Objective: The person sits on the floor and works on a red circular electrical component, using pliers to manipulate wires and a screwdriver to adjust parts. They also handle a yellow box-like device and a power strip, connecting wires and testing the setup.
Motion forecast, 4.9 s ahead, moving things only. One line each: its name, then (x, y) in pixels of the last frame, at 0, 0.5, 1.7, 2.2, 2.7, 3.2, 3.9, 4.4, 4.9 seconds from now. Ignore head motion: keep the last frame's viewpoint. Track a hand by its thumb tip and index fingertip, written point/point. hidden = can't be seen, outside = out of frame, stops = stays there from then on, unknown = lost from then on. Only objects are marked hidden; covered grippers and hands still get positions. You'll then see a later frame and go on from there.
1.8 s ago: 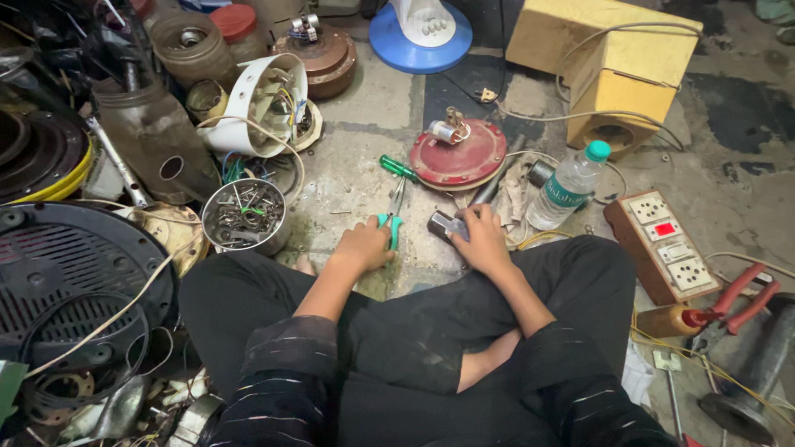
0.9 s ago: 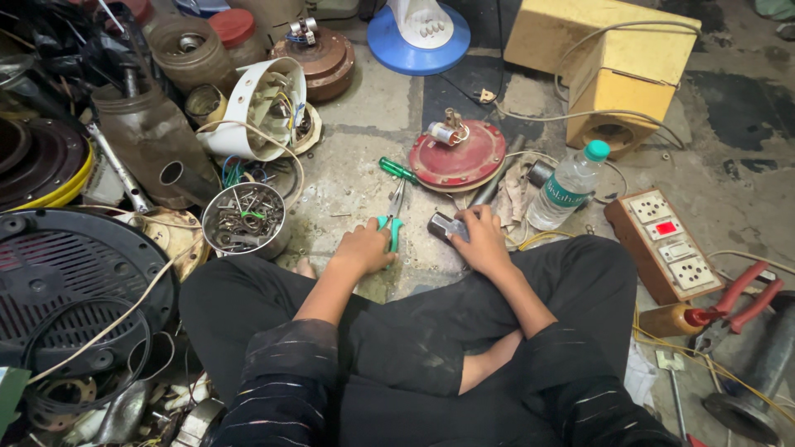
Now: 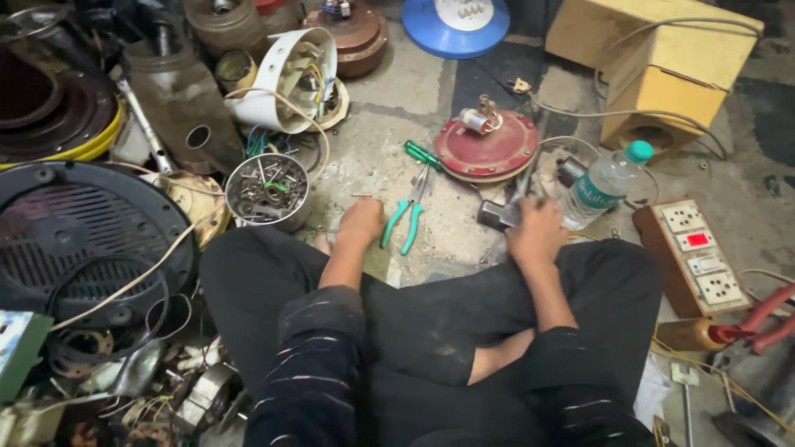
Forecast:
steel-handled hammer: (503, 211) (504, 194) stops
red round fan motor: (486, 143) (486, 143) (486, 143) (483, 150) (485, 149) (487, 123) (372, 209) (380, 207) (474, 186)
thin white wire: (569, 139) (569, 139) (547, 147) stops
left hand: (375, 219)/(378, 216) (350, 185)/(341, 161) (394, 167)/(399, 143) (420, 173)/(426, 157) (447, 135)/(438, 151) (434, 113)/(433, 133) (342, 150)/(383, 135) (332, 132)/(377, 124) (387, 127)/(425, 146)
right hand: (511, 231)/(520, 203) (438, 228)/(437, 210) (510, 178)/(512, 181) (523, 145)/(505, 153) (518, 140)/(528, 155) (523, 126)/(534, 119) (331, 236)/(402, 143) (384, 255)/(442, 174) (547, 188)/(527, 175)

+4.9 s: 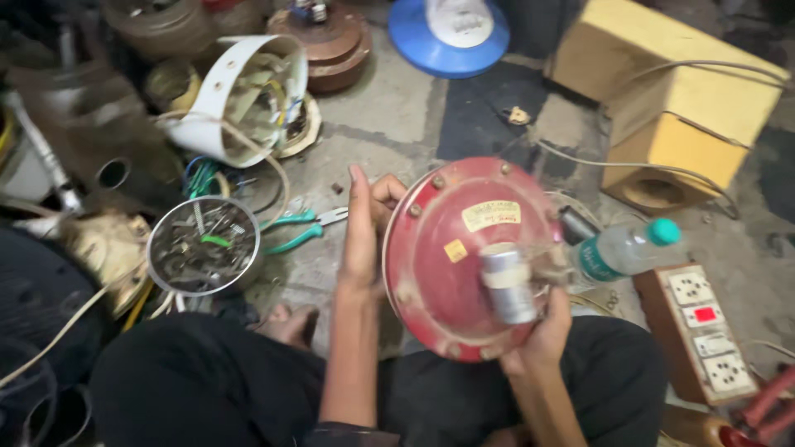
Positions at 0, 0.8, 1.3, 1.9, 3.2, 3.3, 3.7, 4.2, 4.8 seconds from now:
red round fan motor: (476, 258) (479, 284) (518, 304) (517, 299) (526, 285) (537, 274) (379, 213) (247, 202) (223, 200)
left hand: (374, 183)/(420, 211) (444, 240)/(489, 233) (517, 275)/(531, 256) (528, 280)/(537, 251) (507, 245)/(531, 238) (501, 242)/(529, 238) (271, 190)/(306, 179) (103, 201)/(134, 236) (95, 216)/(106, 230)
right hand: (562, 269)/(537, 244) (523, 237)/(537, 256) (552, 273)/(577, 287) (572, 310)/(549, 282) unknown

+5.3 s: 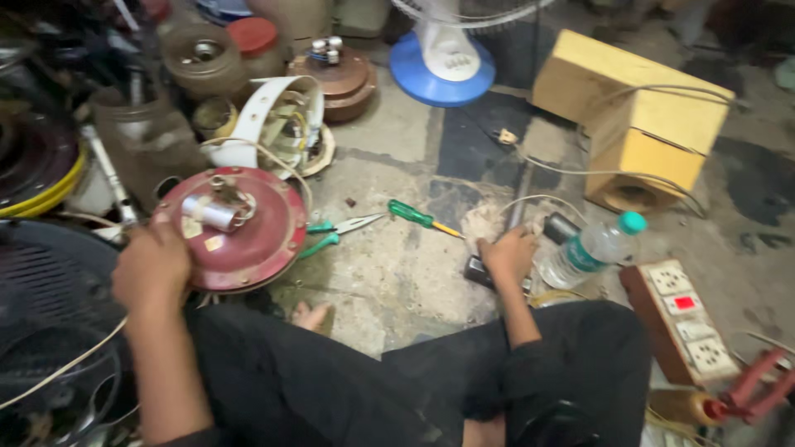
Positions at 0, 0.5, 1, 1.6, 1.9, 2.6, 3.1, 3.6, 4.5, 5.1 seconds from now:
steel-handled hammer: (494, 263) (355, 216) (348, 206) stops
plastic water bottle with teal cap: (590, 251) (590, 251) (576, 256) (515, 101) (431, 102) (433, 108) stops
yellow Trinity mixer base: (640, 118) (640, 118) (640, 118) (640, 118) (640, 118) (640, 118) (653, 115) (654, 133) (628, 212) (632, 231)
grey power cord with plug: (602, 173) (602, 173) (602, 173) (602, 173) (602, 173) (602, 173) (602, 173) (617, 164) (597, 226) (622, 334)
dirty beige rag: (494, 223) (389, 197) (376, 198) (376, 198) (350, 189) stops
thin white wire: (540, 197) (426, 161) (438, 180) (402, 214) (338, 262) (410, 212) stops
left hand: (161, 218)/(147, 242) (166, 212)/(146, 237) (399, 267)/(396, 255) (456, 215)/(448, 194) (405, 204)/(390, 178) (429, 223)/(421, 199) (527, 215)/(537, 175) (545, 176)/(535, 175) (517, 253)/(516, 272) (536, 349)/(529, 372)
right hand: (482, 243)/(517, 232) (350, 186)/(375, 177) (586, 223)/(645, 209) (511, 69)/(533, 59) (421, 113)/(451, 81) (647, 242)/(656, 250) (643, 214)/(655, 202) (667, 215)/(691, 199) (742, 214)/(720, 220) (765, 296)/(750, 295)

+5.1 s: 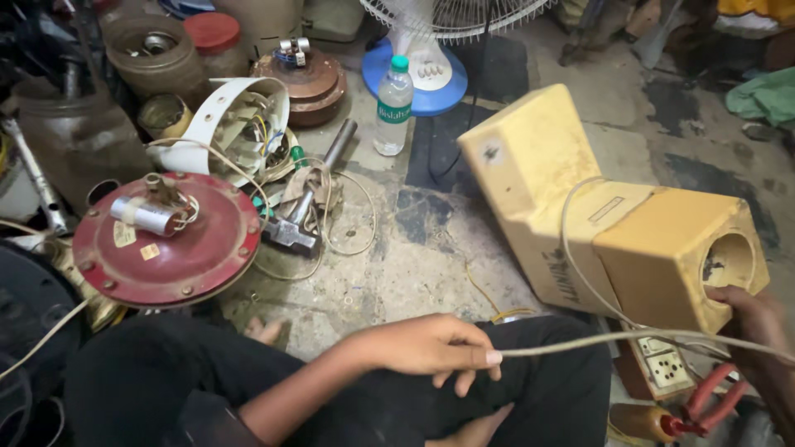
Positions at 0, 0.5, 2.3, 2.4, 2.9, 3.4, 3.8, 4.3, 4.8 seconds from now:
yellow Trinity mixer base: (594, 230) (495, 223) (490, 230) stops
grey power cord with plug: (584, 341) (553, 297) (779, 399) outside outside outside outside (778, 431) outside
left hand: (498, 361)/(491, 384) (483, 365)/(492, 392) (456, 279)/(521, 267) (497, 311)/(563, 302) outside outside outside (589, 446)/(570, 414) outside
right hand: (715, 291)/(701, 289) (600, 188)/(591, 170) unknown

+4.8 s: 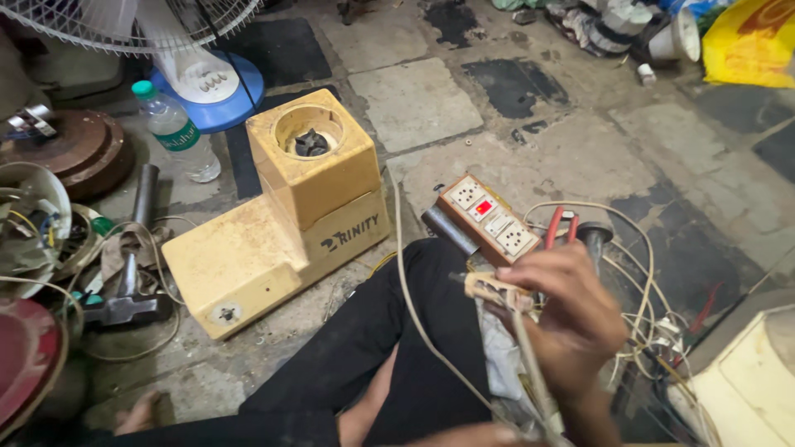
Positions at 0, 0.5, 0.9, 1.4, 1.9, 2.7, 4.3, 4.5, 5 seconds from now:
grey power cord with plug: (528, 354) (656, 259) (575, 290) (560, 304) (506, 304) stops
red-handled pliers: (560, 231) (560, 231) (560, 231) (560, 231) (560, 231) (560, 231) (560, 231) (560, 231) (538, 221)
left hand: (400, 385)/(388, 360) (499, 426)/(510, 418) (371, 427)/(376, 416) (351, 418)/(358, 403) (329, 419)/(332, 400) (247, 322)/(263, 319) (239, 313)/(253, 315) stops
right hand: (485, 289)/(508, 255) (629, 188)/(642, 181) (538, 232)/(543, 234) (533, 235)/(546, 229) (536, 236)/(557, 217) (282, 403)/(284, 398) (557, 291)/(555, 297) (557, 250)/(569, 263) (544, 252)/(548, 257)

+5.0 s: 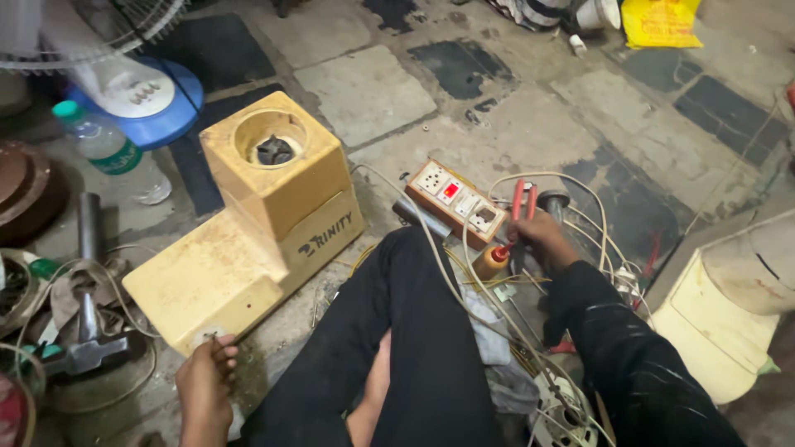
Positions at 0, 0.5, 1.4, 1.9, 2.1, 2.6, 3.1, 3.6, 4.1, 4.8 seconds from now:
red-handled pliers: (522, 217) outside outside outside outside outside outside outside outside outside
left hand: (205, 343)/(226, 343) (211, 343)/(233, 338) (278, 358)/(262, 353) (253, 362)/(240, 363) (249, 363)/(238, 364) (205, 366)/(222, 355) (173, 385)/(182, 374) (196, 363)/(212, 350) (174, 370)/(202, 349) (142, 382)/(158, 371)
right hand: (508, 228)/(511, 232) (584, 272)/(581, 257) (295, 418)/(279, 408) (276, 419)/(266, 414) (273, 418)/(264, 414) (257, 425)/(236, 424) (259, 418)/(243, 414) (278, 429)/(242, 411) (270, 418)/(239, 404) (235, 427)/(191, 424)

